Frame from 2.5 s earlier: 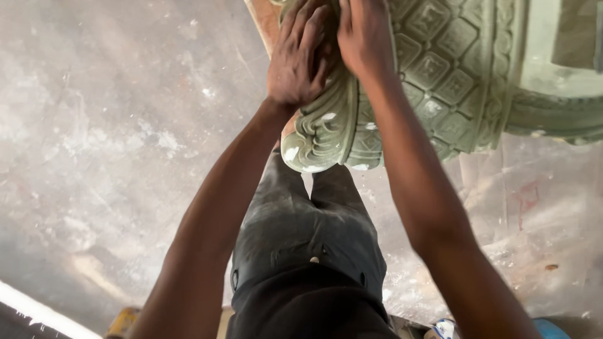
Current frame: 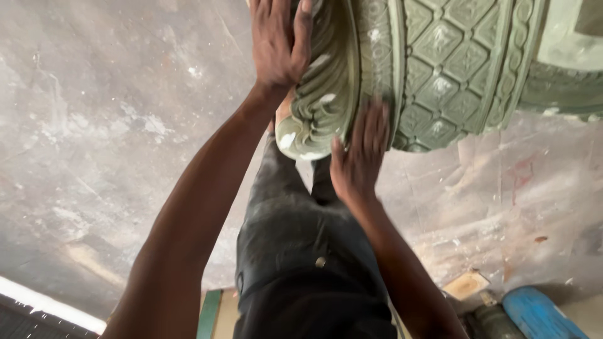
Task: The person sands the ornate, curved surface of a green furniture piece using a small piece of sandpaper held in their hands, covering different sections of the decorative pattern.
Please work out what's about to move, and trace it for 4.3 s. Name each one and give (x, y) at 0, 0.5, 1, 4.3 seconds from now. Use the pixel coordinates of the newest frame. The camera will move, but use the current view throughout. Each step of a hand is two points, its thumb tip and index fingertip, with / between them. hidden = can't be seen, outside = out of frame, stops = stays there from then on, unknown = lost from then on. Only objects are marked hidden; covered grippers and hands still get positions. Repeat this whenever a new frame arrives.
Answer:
small folded dark gray sandpaper: (376, 103) (371, 130) (369, 134) (372, 165)
left hand: (304, 8)/outside (307, 20)/(312, 2) (301, 17)/outside (358, 81)/(374, 45)
right hand: (337, 138)/(366, 106) (327, 159)/(361, 129) (325, 163)/(361, 131) (386, 196)/(373, 176)

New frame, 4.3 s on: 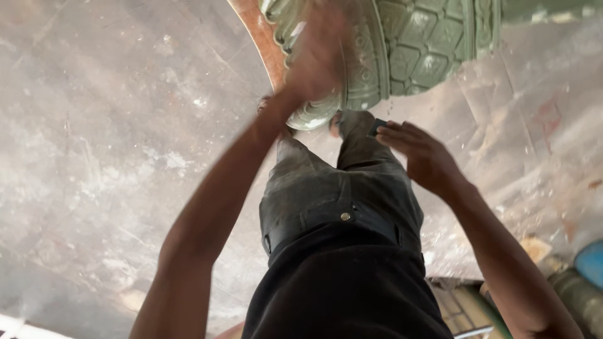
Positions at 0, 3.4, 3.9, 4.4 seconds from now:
small folded dark gray sandpaper: (378, 128) hidden hidden outside
left hand: (346, 55)/(352, 19) outside outside outside
right hand: (398, 153)/(381, 137) outside outside outside

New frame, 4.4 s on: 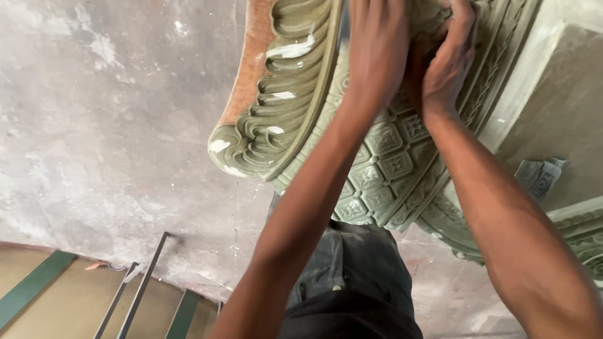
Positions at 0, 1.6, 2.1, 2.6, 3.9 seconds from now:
small folded dark gray sandpaper: (345, 30) (273, 203) (260, 210) hidden hidden
left hand: (397, 23)/outside (283, 218)/(302, 187) (262, 231)/(281, 202) (234, 233)/(249, 202) (210, 40)/(210, 6)
right hand: (417, 36)/(444, 9) (434, 35)/(464, 14) unknown

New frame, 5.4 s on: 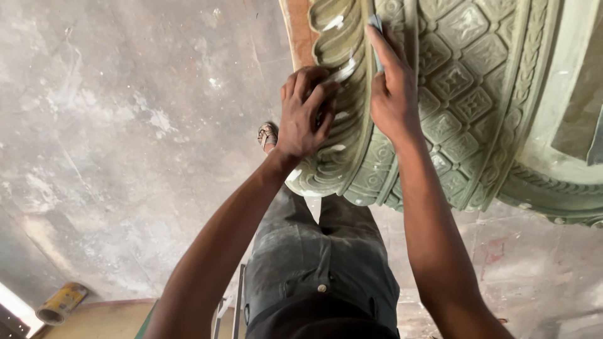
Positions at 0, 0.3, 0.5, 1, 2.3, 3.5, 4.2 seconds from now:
small folded dark gray sandpaper: (377, 38) (364, 24) (356, 15) (360, 51) hidden (381, 184) (417, 117)
left hand: (331, 107)/(335, 83) (332, 106)/(336, 84) (331, 102)/(333, 79) (311, 91)/(309, 71) (315, 88)/(298, 64) (368, 217)/(391, 190) (397, 164)/(420, 122)

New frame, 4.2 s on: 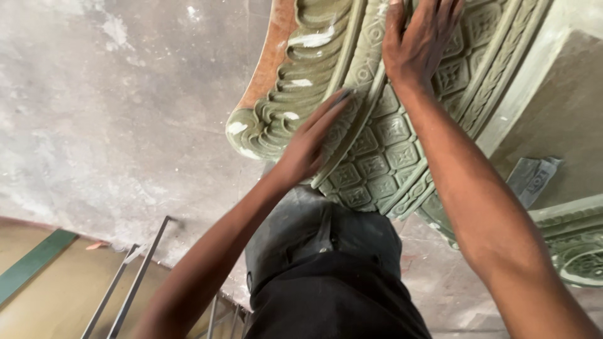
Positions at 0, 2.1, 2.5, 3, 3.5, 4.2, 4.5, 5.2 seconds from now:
small folded dark gray sandpaper: (346, 94) hidden hidden (314, 158) (262, 191) (290, 100) outside hidden
left hand: (318, 138)/(347, 98) (402, 1)/outside (392, 15)/outside (279, 183)/(318, 157) (224, 219)/(263, 191) (274, 118)/(286, 96) (262, 64)/(249, 42) (262, 50)/(253, 35)
right hand: (399, 14)/outside (427, 4)/outside (429, 15)/outside (431, 6)/outside (426, 2)/outside (296, 123)/(293, 79) (287, 32)/outside unknown

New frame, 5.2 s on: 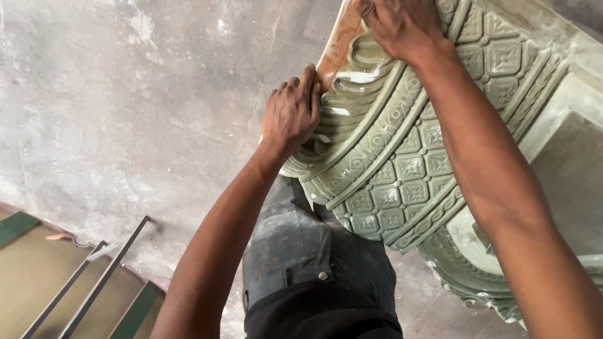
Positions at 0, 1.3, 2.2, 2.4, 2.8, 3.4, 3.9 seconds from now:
small folded dark gray sandpaper: hidden (329, 121) (330, 111) (314, 87) (320, 85) (326, 125) (328, 110)
left hand: (316, 86)/(310, 67) (264, 71)/(299, 60) (268, 72)/(297, 70) (269, 73)/(296, 74) (274, 75)/(299, 79) (275, 70)/(296, 66) (267, 70)/(290, 65)

